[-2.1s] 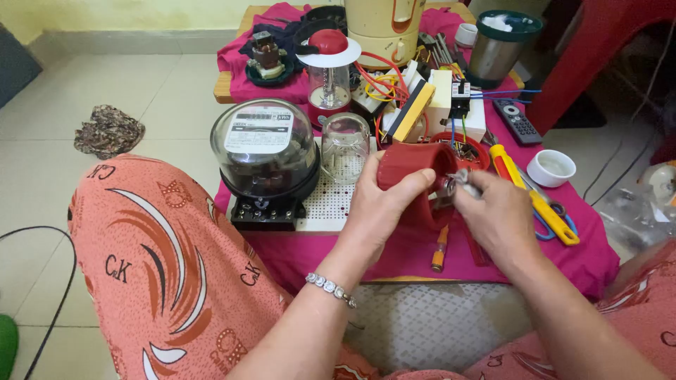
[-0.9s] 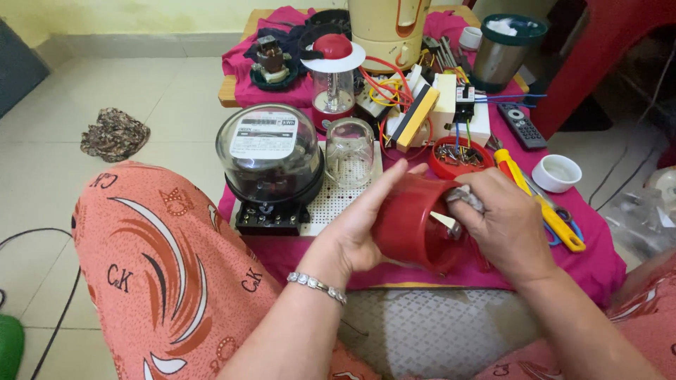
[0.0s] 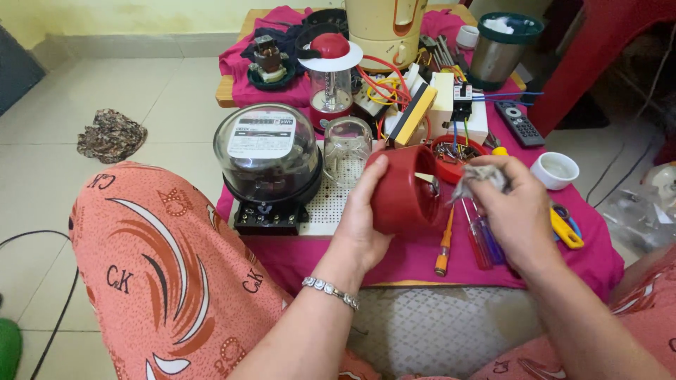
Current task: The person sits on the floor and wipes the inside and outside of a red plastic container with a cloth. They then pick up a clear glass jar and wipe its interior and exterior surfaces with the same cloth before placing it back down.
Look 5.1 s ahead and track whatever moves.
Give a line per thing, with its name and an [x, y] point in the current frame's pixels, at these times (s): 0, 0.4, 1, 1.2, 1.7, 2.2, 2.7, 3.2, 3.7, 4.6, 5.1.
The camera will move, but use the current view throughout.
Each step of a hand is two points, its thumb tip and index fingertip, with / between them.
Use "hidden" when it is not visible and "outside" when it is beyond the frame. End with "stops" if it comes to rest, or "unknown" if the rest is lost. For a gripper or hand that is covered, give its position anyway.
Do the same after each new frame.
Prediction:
red plastic container with blade: [408, 190] [408, 191] [416, 198] [419, 199] [417, 202] [417, 204] [412, 195] [423, 200] [419, 196] [421, 205] [418, 197]
small grey-white cloth: [478, 179] [475, 168] [450, 176] [456, 182] [455, 203] [469, 188] [448, 228] [441, 248] [444, 238] [454, 214] [443, 242]
left hand: [380, 163]/[387, 142] [375, 161]/[385, 143] [385, 168]/[399, 152] [391, 169]/[405, 150] [408, 164]/[401, 144] [407, 165]/[406, 146] [408, 166]/[399, 133] [432, 180]/[412, 138] [427, 176]/[409, 138] [431, 179]/[411, 147] [424, 171]/[405, 137]
right hand: [472, 181]/[473, 166] [489, 169]/[488, 146] [470, 172]/[458, 167] [456, 193]/[466, 160] [450, 198]/[443, 198] [450, 192]/[450, 169] [431, 206]/[433, 221] [436, 231]/[423, 233] [426, 220]/[425, 226] [445, 221]/[444, 219] [435, 220]/[430, 228]

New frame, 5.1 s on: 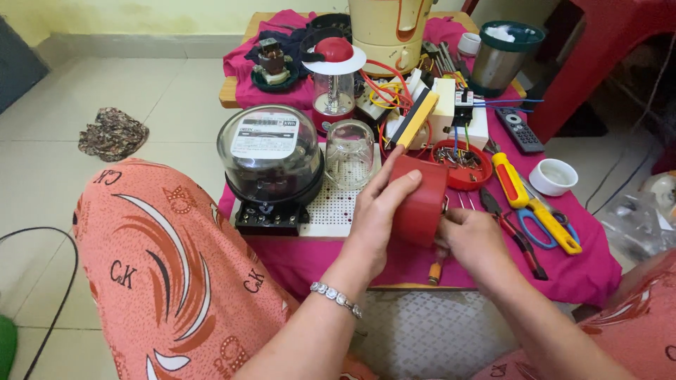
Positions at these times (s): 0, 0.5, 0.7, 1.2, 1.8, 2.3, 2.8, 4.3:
red plastic container with blade: [418, 202] [405, 195] [407, 195] [417, 203] [415, 201] [419, 203] [413, 198] [398, 193]
small grey-white cloth: [441, 247] [437, 242] [440, 239] [456, 212] [447, 221] [443, 248] [430, 245] [428, 227]
left hand: [425, 176]/[406, 142] [404, 167]/[387, 134] [409, 169]/[390, 136] [422, 177]/[405, 143] [417, 174]/[401, 143] [426, 185]/[409, 145] [417, 177]/[398, 141] [403, 167]/[378, 138]
right hand: [434, 225]/[429, 233] [426, 222]/[424, 233] [425, 223]/[422, 226] [446, 219]/[446, 201] [433, 226]/[426, 223] [432, 236]/[423, 231] [431, 221]/[421, 231] [427, 219]/[426, 204]

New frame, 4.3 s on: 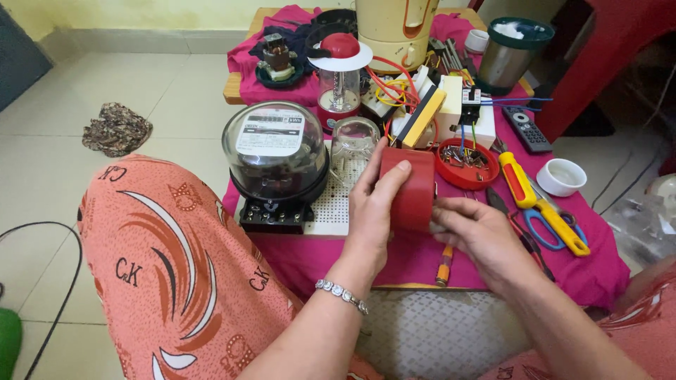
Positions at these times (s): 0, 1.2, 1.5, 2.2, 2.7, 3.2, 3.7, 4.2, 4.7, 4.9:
red plastic container with blade: [408, 190] [427, 201] [409, 186] [407, 191] [424, 201] [428, 196] [421, 208] [404, 189] [414, 197] [416, 200]
small grey-white cloth: [436, 225] [428, 233] [426, 235] [428, 236] [441, 224] [453, 212] [465, 201] [445, 210] [447, 222] [460, 210]
left hand: [414, 163]/[388, 133] [436, 184]/[416, 142] [417, 166]/[393, 129] [416, 165]/[392, 132] [431, 180]/[414, 143] [437, 182]/[414, 139] [412, 162]/[409, 170] [403, 149]/[389, 147] [411, 161]/[402, 152] [418, 164]/[409, 154]
right hand: [436, 217]/[434, 202] [436, 219]/[433, 223] [428, 217]/[420, 216] [427, 224]/[423, 221] [439, 213]/[431, 210] [430, 214]/[426, 223] [453, 204]/[456, 188] [437, 219]/[435, 209] [444, 216]/[450, 224] [447, 220]/[451, 209]

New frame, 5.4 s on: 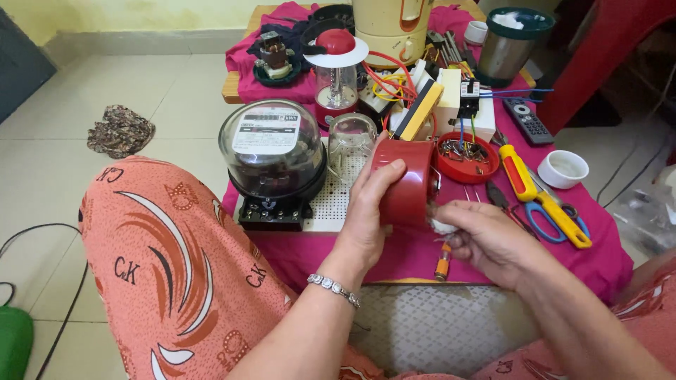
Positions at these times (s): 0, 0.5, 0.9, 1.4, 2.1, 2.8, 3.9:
red plastic container with blade: [407, 184] [414, 188] [422, 193] [425, 186] [412, 188] [407, 191] [398, 188]
small grey-white cloth: [443, 225] [445, 233] [473, 196] [463, 199] [441, 221] [441, 208] [432, 202]
left hand: [406, 160]/[392, 127] [406, 160]/[404, 131] [409, 160]/[414, 143] [400, 152]/[392, 136] [403, 154]/[397, 157] [377, 152]/[404, 173] [375, 150]/[384, 165]
right hand: [433, 214]/[438, 221] [437, 223]/[439, 227] [456, 197]/[465, 186] [466, 197]/[460, 208] [441, 218]/[444, 221] [424, 213]/[417, 205] [428, 213]/[420, 199]

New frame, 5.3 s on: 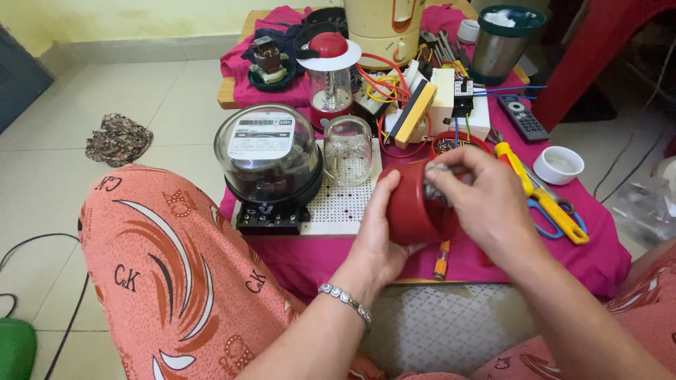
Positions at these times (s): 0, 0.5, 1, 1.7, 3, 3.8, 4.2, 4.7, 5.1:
red plastic container with blade: [417, 203] [401, 187] [424, 202] [408, 190] [393, 186] [425, 203] [421, 203] [422, 201] [404, 196]
small grey-white cloth: [436, 182] [430, 195] [441, 193] [429, 170] [418, 196] [442, 188] [438, 178] [449, 186] [438, 220]
left hand: [396, 160]/[405, 175] [370, 149]/[385, 163] [400, 160]/[411, 173] [371, 165]/[403, 160] [367, 151]/[381, 158] [403, 161]/[416, 175] [394, 176]/[424, 177] [398, 176]/[422, 174] [391, 162]/[395, 167]
right hand: [432, 180]/[430, 168] [440, 205]/[441, 203] [437, 179]/[440, 171] [446, 201]/[455, 152] [423, 207]/[416, 209] [454, 180]/[449, 180] [435, 190]/[449, 171] [456, 186]/[466, 199] [435, 222]/[436, 225]

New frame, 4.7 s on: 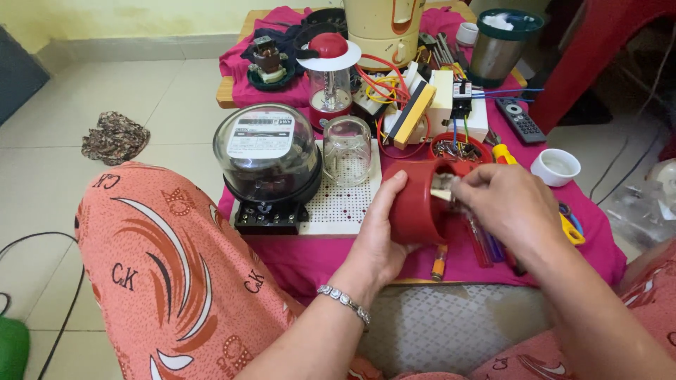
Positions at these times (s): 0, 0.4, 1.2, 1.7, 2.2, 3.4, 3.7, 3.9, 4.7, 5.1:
red plastic container with blade: [421, 202] [404, 197] [419, 197] [430, 202] [422, 201] [430, 194] [422, 182] [410, 169] [429, 201] [429, 205]
small grey-white cloth: [448, 187] [437, 221] [465, 160] [462, 140] [464, 204] [471, 194] [473, 174] [487, 162] [436, 169] [448, 166]
left hand: [397, 177]/[422, 175] [391, 163]/[395, 168] [378, 170]/[420, 171] [388, 172]/[446, 188] [394, 170]/[417, 175] [422, 175]/[400, 146] [389, 168]/[389, 149] [381, 176]/[414, 179] [398, 189]/[422, 198] [396, 185]/[423, 199]
right hand: [455, 188]/[465, 200] [434, 223]/[436, 226] [481, 150]/[478, 157] [473, 159]/[473, 117] [456, 190]/[453, 198] [466, 180]/[474, 175] [475, 159]/[462, 149] [497, 143]/[477, 133] [444, 175]/[431, 146] [455, 173]/[446, 140]

